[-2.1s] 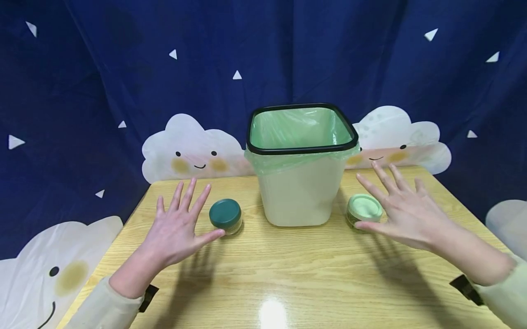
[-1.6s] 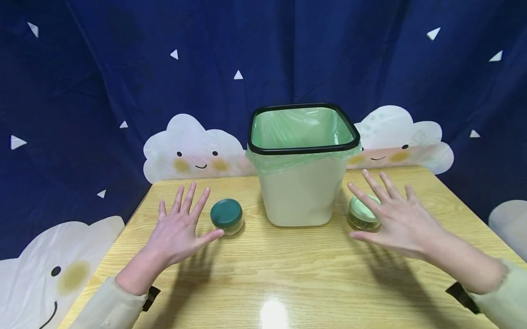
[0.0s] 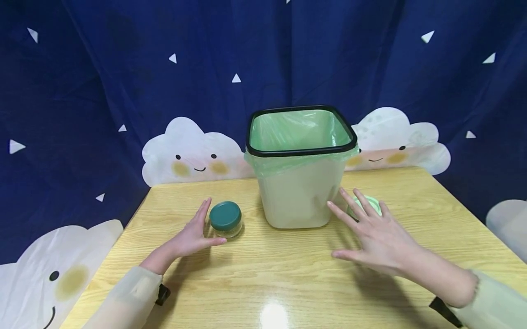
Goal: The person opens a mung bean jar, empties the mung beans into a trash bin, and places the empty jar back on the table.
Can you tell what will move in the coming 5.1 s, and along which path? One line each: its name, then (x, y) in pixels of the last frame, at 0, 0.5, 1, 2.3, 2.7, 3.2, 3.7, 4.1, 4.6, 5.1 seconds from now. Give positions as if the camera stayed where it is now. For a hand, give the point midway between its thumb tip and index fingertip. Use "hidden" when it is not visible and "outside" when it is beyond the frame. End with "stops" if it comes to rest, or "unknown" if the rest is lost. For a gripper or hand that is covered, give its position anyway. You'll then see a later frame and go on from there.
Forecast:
glass jar of mung beans: (227, 224) (227, 224) (227, 224) (225, 228) (221, 232) (224, 237) (228, 236) (229, 235) (234, 235) (235, 233)
dark teal jar lid: (225, 215) (225, 215) (224, 215) (225, 219) (222, 223) (228, 227) (234, 226) (237, 226) (245, 226) (246, 224)
left hand: (220, 218) (223, 216) (228, 218) (229, 224) (227, 229) (233, 236) (236, 235) (237, 236) (244, 235) (243, 233)
right hand: (332, 228) (325, 234) (314, 236) (288, 222) (281, 214) (265, 213) (253, 208) (241, 215) (243, 220) (243, 220)

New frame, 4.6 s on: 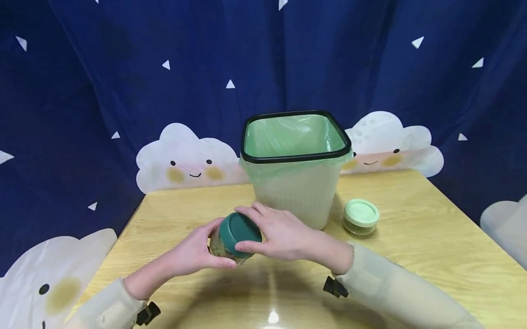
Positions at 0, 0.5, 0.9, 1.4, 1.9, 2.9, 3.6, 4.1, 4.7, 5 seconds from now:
glass jar of mung beans: (230, 243) (231, 241) (230, 239) (231, 243) (233, 244) (236, 237) (239, 236) stops
dark teal jar lid: (240, 234) (241, 232) (242, 230) (244, 235) (244, 237) (248, 229) (251, 228) stops
right hand: (238, 228) (238, 227) (238, 227) (240, 234) (242, 238) (245, 229) (247, 223) (246, 229) stops

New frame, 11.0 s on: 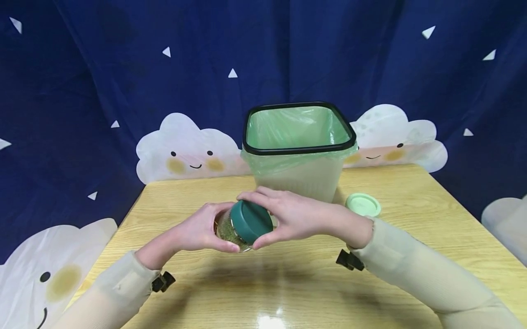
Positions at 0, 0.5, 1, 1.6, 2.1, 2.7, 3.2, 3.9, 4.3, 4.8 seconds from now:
right hand: (248, 223) (247, 217) (248, 222) (245, 212) (246, 219) (245, 211) (246, 217) (244, 208) (248, 217) (244, 210)

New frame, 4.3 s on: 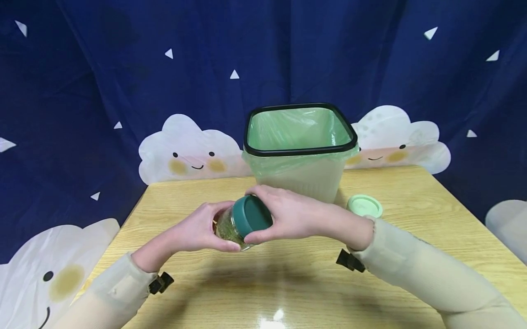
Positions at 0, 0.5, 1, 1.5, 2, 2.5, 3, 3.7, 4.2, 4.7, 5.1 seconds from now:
glass jar of mung beans: (237, 225) (234, 224) (235, 225) (233, 226) (234, 226) (232, 226) (227, 223) (213, 223) (213, 225) (213, 224) (212, 214)
dark teal jar lid: (253, 218) (249, 217) (250, 218) (248, 220) (250, 219) (247, 219) (255, 213) (276, 247) (276, 259) stops
left hand: (246, 232) (244, 231) (244, 231) (243, 231) (244, 231) (241, 231) (234, 227) (217, 226) (216, 229) (217, 227) (215, 219)
right hand: (248, 218) (244, 211) (246, 215) (243, 216) (243, 214) (242, 218) (250, 214) (273, 248) (274, 261) (262, 246) (269, 218)

